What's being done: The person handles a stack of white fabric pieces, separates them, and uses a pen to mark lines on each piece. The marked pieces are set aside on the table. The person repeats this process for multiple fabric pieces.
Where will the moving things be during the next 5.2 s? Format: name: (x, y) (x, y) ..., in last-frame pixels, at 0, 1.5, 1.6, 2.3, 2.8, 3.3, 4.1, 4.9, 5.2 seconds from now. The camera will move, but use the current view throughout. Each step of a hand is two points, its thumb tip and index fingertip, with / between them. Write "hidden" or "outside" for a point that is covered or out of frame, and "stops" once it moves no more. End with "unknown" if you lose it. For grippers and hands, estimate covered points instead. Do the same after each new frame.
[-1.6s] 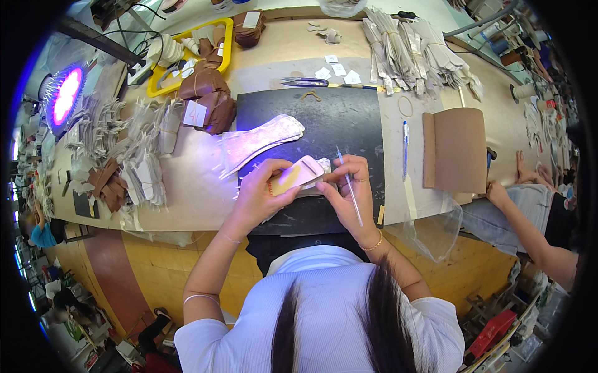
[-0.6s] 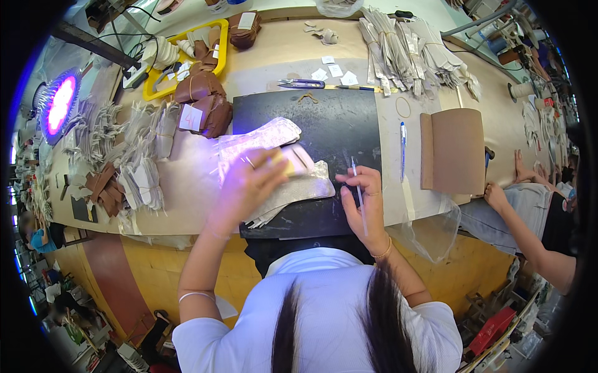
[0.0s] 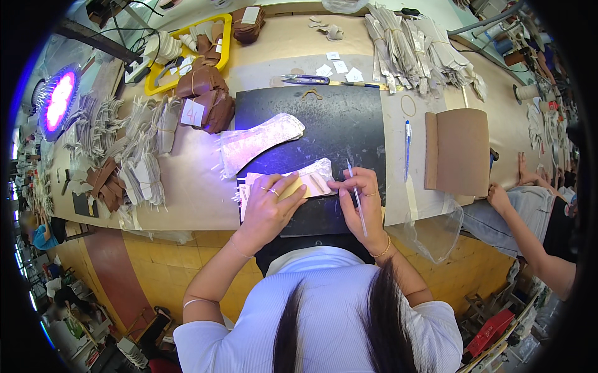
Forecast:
yellow slotted marking template: (299, 187) (272, 157) (263, 137) (302, 186) (303, 186) (304, 186) (308, 193) (290, 168) (301, 183)
thin clear marking pen: (357, 197) (354, 197) (353, 197) (360, 198) (348, 211) (348, 217) (357, 196) stops
white fabric piece: (289, 181) (252, 165) (246, 149) (259, 139) (259, 139) (259, 139) (259, 139) hidden hidden
white fabric piece: hidden (290, 184) (290, 184) (290, 184) (290, 184) (290, 184) (291, 194) (259, 139) (259, 139)
left hand: (302, 203)/(303, 187) (271, 175)/(264, 161) (265, 154)/(257, 138) (301, 199)/(306, 187) (302, 200)/(309, 186) (300, 200)/(309, 187) (297, 208)/(306, 195) (284, 184)/(283, 167) (296, 198)/(301, 185)
right hand: (344, 190)/(342, 182) (338, 186)/(334, 180) (337, 186)/(334, 180) (347, 187)/(343, 178) (332, 193)/(333, 188) (318, 200)/(333, 202) (337, 188)/(336, 178) (348, 186)/(346, 176) (343, 183)/(342, 176)

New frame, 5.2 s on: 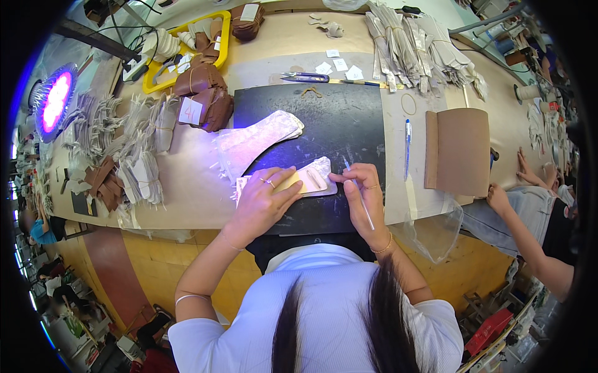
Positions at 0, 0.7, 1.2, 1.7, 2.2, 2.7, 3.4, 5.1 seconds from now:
yellow slotted marking template: (300, 182) (302, 179) (299, 180) (306, 182) (261, 136) (310, 187) (312, 185) (260, 135)
thin clear marking pen: (360, 194) (358, 193) (341, 201) (359, 198) (353, 198) (369, 204) (357, 212) (355, 201)
white fabric piece: (291, 182) (291, 182) (291, 182) (290, 184) (245, 147) (256, 137) (256, 137) hidden
white fabric piece: hidden hidden hidden hidden (292, 183) (292, 183) (292, 183) (244, 143)
left hand: (296, 197)/(300, 183) (301, 195)/(303, 181) (303, 194)/(307, 181) (305, 193)/(304, 182) (260, 153)/(253, 138) (305, 201)/(310, 189) (307, 198)/(311, 186) (260, 150)/(254, 138)
right hand: (343, 182)/(342, 175) (341, 182)/(341, 176) (323, 182)/(322, 178) (345, 182)/(343, 178) (341, 181)/(337, 175) (353, 183)/(348, 177) (341, 191)/(340, 186) (334, 179)/(329, 175)

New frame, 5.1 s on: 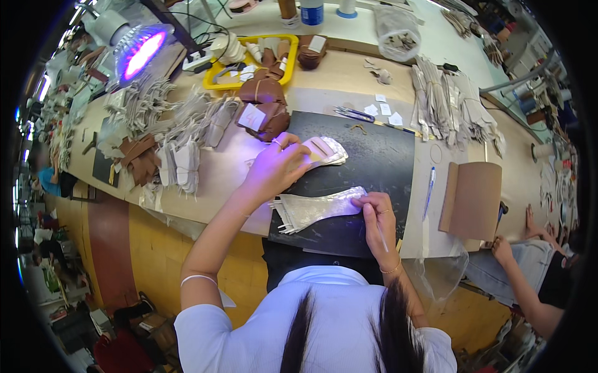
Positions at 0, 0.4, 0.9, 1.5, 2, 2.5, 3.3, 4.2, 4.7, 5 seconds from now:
yellow slotted marking template: (310, 152) (306, 141) (333, 200) (338, 200) (339, 203) (340, 203) (338, 202) (335, 206) (291, 147) (316, 145)
thin clear marking pen: (378, 228) (392, 222) (388, 224) (387, 228) (368, 223) (375, 241) (376, 218) (384, 206) (379, 209) (389, 215)
white fabric piece: (295, 155) (311, 152) (311, 152) (311, 152) (311, 152) (311, 152) (311, 152) (311, 152) (311, 152) hidden
white fabric piece: (320, 206) (320, 206) (320, 206) (320, 206) (320, 206) (320, 206) (320, 206) (323, 203) (270, 156) (299, 152)
left hand: (307, 165)/(305, 153) (297, 146)/(297, 135) (332, 216)/(336, 201) (335, 215)/(339, 204) (338, 215)/(341, 204) (339, 215)/(341, 205) (332, 214)/(335, 195) (329, 219)/(336, 206) (289, 164)/(291, 140) (316, 162)/(317, 145)
right hand: (365, 205)/(361, 201) (383, 202)/(381, 197) (377, 205)/(375, 200) (373, 208)/(373, 202) (358, 206)/(361, 202) (363, 217)/(364, 213) (365, 196)/(370, 189) (365, 191)/(370, 183) (358, 196)/(364, 188) (371, 199)/(376, 192)

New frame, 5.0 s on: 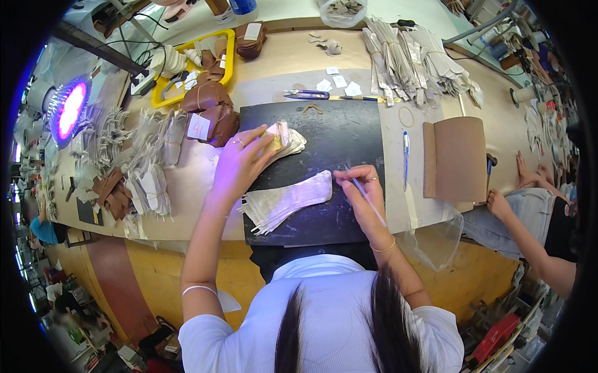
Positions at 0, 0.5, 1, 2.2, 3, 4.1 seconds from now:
yellow slotted marking template: (271, 140) (306, 187) (306, 187) (290, 183) (306, 192) (306, 194)
thin clear marking pen: (365, 196) (367, 197) (360, 185) (349, 209) (364, 202) (332, 220)
left hand: (275, 157)/(272, 140) (310, 202)/(312, 189) (311, 203)/(314, 188) (292, 199)/(289, 183) (304, 206)/(307, 195) (310, 208)/(313, 195)
right hand: (342, 183)/(346, 174) (347, 183)/(350, 175) (341, 181)/(338, 174) (336, 194)/(329, 187) (348, 189)/(342, 182) (321, 206)/(323, 202)

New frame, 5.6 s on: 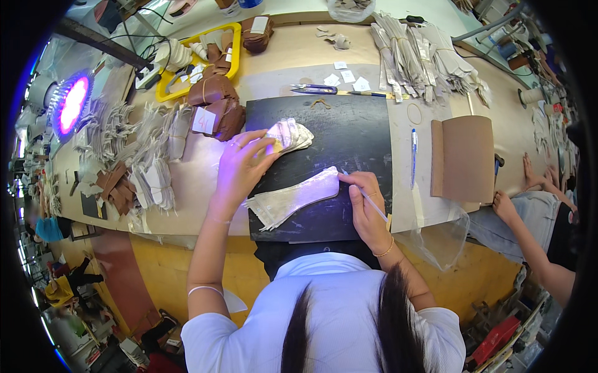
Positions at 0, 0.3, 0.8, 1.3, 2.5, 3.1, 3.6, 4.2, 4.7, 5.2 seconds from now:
yellow slotted marking template: (273, 142) (312, 186) (312, 186) (314, 188) (318, 188) (319, 193) (244, 155) (304, 188) stops
thin clear marking pen: (366, 197) (368, 194) (368, 194) (350, 199) (372, 192) (370, 192) (359, 200) (365, 197) (366, 198) (343, 198)
white fabric piece: (295, 196) (295, 196) (295, 196) (295, 196) (295, 196) (301, 198) (227, 169) (260, 152) stops
left hand: (276, 157)/(271, 141) (314, 202)/(315, 188) (319, 202)/(319, 188) (321, 201)/(322, 188) (319, 202)/(320, 183) (320, 207)/(323, 194) (249, 173)/(242, 151) (307, 204)/(308, 190) stops
right hand: (349, 186)/(344, 179) (353, 184)/(347, 178) (353, 184)/(347, 178) (337, 189)/(334, 181) (359, 182)/(350, 176) (353, 184)/(348, 178) (340, 187)/(334, 183) (346, 186)/(341, 180) (347, 188)/(341, 182) (326, 189)/(324, 182)

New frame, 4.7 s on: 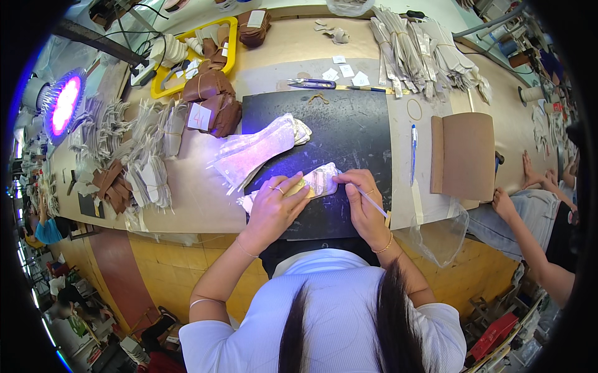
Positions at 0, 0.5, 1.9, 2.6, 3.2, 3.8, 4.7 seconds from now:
yellow slotted marking template: (303, 185) (301, 186) (296, 186) (269, 141) (307, 184) stops
thin clear marking pen: (364, 195) (341, 195) (348, 185) (346, 189) (361, 189) (352, 191) (360, 194)
white fabric piece: (293, 189) (293, 189) (289, 193) (254, 150) stops
left hand: (306, 202)/(306, 188) (306, 200)/(308, 188) (297, 201)/(287, 185) (265, 158)/(260, 141) (312, 201)/(313, 187) (314, 200)/(314, 187) (310, 199)/(305, 187)
right hand: (345, 185)/(340, 179) (324, 186)/(322, 179) (323, 179)/(332, 174) (330, 184)/(333, 177) (341, 184)/(346, 175) (329, 181)/(331, 178) (344, 182)/(342, 174)

